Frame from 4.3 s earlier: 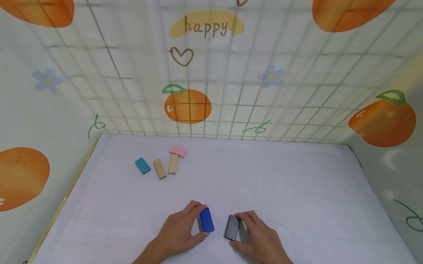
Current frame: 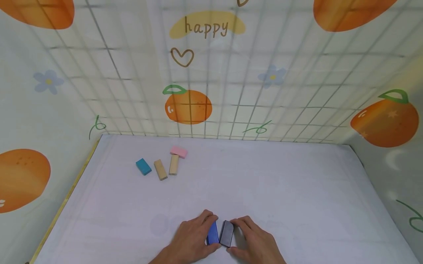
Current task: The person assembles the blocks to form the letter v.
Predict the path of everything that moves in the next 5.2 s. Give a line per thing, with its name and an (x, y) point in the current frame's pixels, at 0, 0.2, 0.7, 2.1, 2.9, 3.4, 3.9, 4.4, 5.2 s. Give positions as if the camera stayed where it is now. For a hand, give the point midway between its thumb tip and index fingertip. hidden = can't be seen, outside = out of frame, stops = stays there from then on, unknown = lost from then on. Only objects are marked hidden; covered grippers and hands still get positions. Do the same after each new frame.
left hand: (232, 228) (232, 228) (232, 227) (233, 229) (233, 228) (235, 232) (241, 238) stops
right hand: (241, 232) (241, 232) (241, 232) (240, 232) (240, 232) (248, 223) (257, 209) (253, 203) (246, 196)

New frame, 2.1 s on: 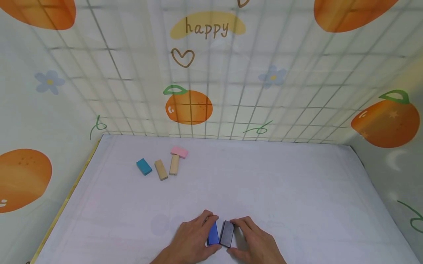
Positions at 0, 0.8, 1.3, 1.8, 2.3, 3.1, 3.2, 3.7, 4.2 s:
left hand: (233, 229) (233, 229) (236, 232) (241, 239) stops
right hand: (241, 232) (241, 233) (248, 223) (257, 209) (253, 203) (247, 197) (246, 196) (244, 194) (243, 192)

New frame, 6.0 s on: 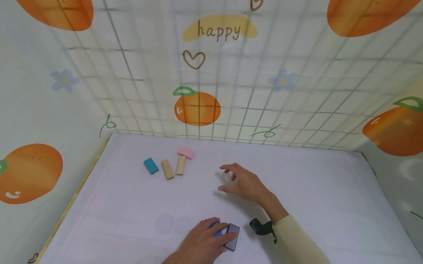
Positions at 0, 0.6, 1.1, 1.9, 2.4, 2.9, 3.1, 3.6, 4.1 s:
right hand: (233, 177) (229, 169) (222, 163) (215, 159) (210, 157) (206, 158) (206, 157) stops

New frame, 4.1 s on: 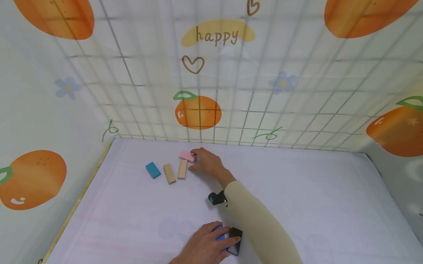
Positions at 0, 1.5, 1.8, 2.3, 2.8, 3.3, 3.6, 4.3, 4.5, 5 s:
pink block: (188, 156) (190, 156) (191, 157) (193, 157) (196, 158) (200, 158) (202, 158) (208, 160) stops
right hand: (205, 160) (208, 158) (208, 158) (211, 158) (214, 157) (218, 157) (220, 158) (226, 159) stops

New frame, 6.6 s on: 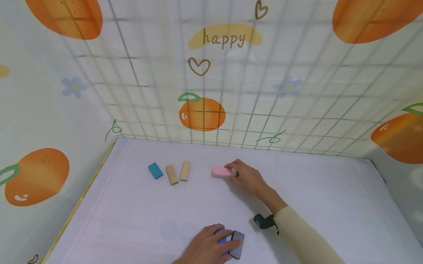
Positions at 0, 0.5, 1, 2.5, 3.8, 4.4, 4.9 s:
pink block: (222, 172) (226, 174) (230, 178) (243, 195) (243, 210) stops
right hand: (239, 171) (243, 174) (248, 177) (260, 191) (259, 203) (256, 204) (255, 206)

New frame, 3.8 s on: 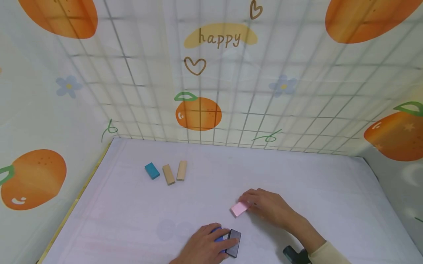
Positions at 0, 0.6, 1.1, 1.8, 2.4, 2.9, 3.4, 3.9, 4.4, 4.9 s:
pink block: (240, 208) (241, 207) (241, 207) (238, 210) (235, 217) (236, 219) stops
right hand: (256, 202) (252, 202) (251, 204) (251, 208) (248, 213) (250, 216) (250, 216) (247, 217) (249, 218) (250, 220)

